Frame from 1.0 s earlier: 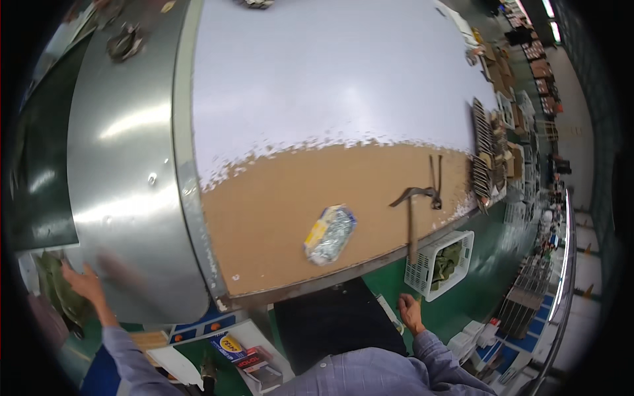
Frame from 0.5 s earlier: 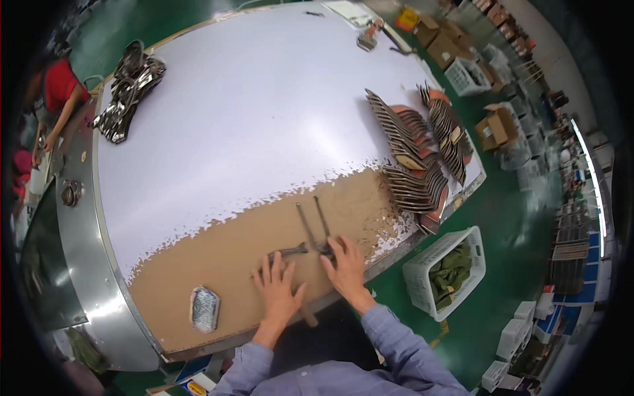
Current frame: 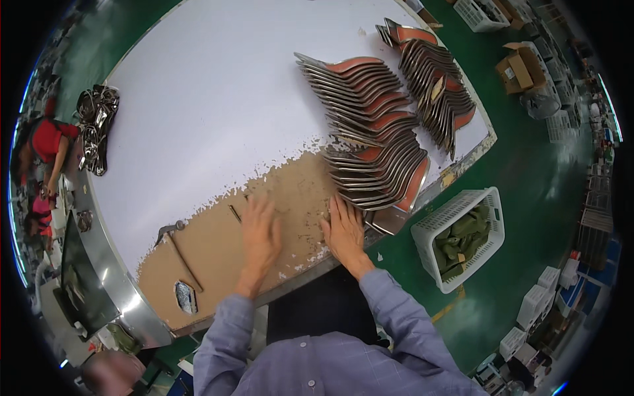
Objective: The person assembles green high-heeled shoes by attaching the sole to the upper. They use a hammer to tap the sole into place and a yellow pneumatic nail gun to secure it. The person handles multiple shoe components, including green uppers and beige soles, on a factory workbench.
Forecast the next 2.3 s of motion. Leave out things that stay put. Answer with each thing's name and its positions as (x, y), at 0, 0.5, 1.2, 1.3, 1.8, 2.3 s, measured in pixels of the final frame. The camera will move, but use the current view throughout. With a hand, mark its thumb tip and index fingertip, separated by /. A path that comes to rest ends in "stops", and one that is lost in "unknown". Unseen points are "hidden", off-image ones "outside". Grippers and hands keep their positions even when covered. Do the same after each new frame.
metal pincers: (244, 216) (255, 234) stops
long stack of nested shoe soles: (371, 139) (371, 139) (365, 132) (364, 133) (289, 154) (209, 205)
left hand: (276, 222)/(271, 202) (372, 284)/(373, 266) (401, 219)/(402, 222) (388, 214)/(391, 224) (241, 186)/(233, 191) (181, 233)/(172, 233)
right hand: (325, 222)/(336, 197) (409, 272)/(406, 267) (354, 73)/(355, 56) (345, 73)/(345, 60) (322, 116)/(331, 95) (241, 170)/(243, 152)

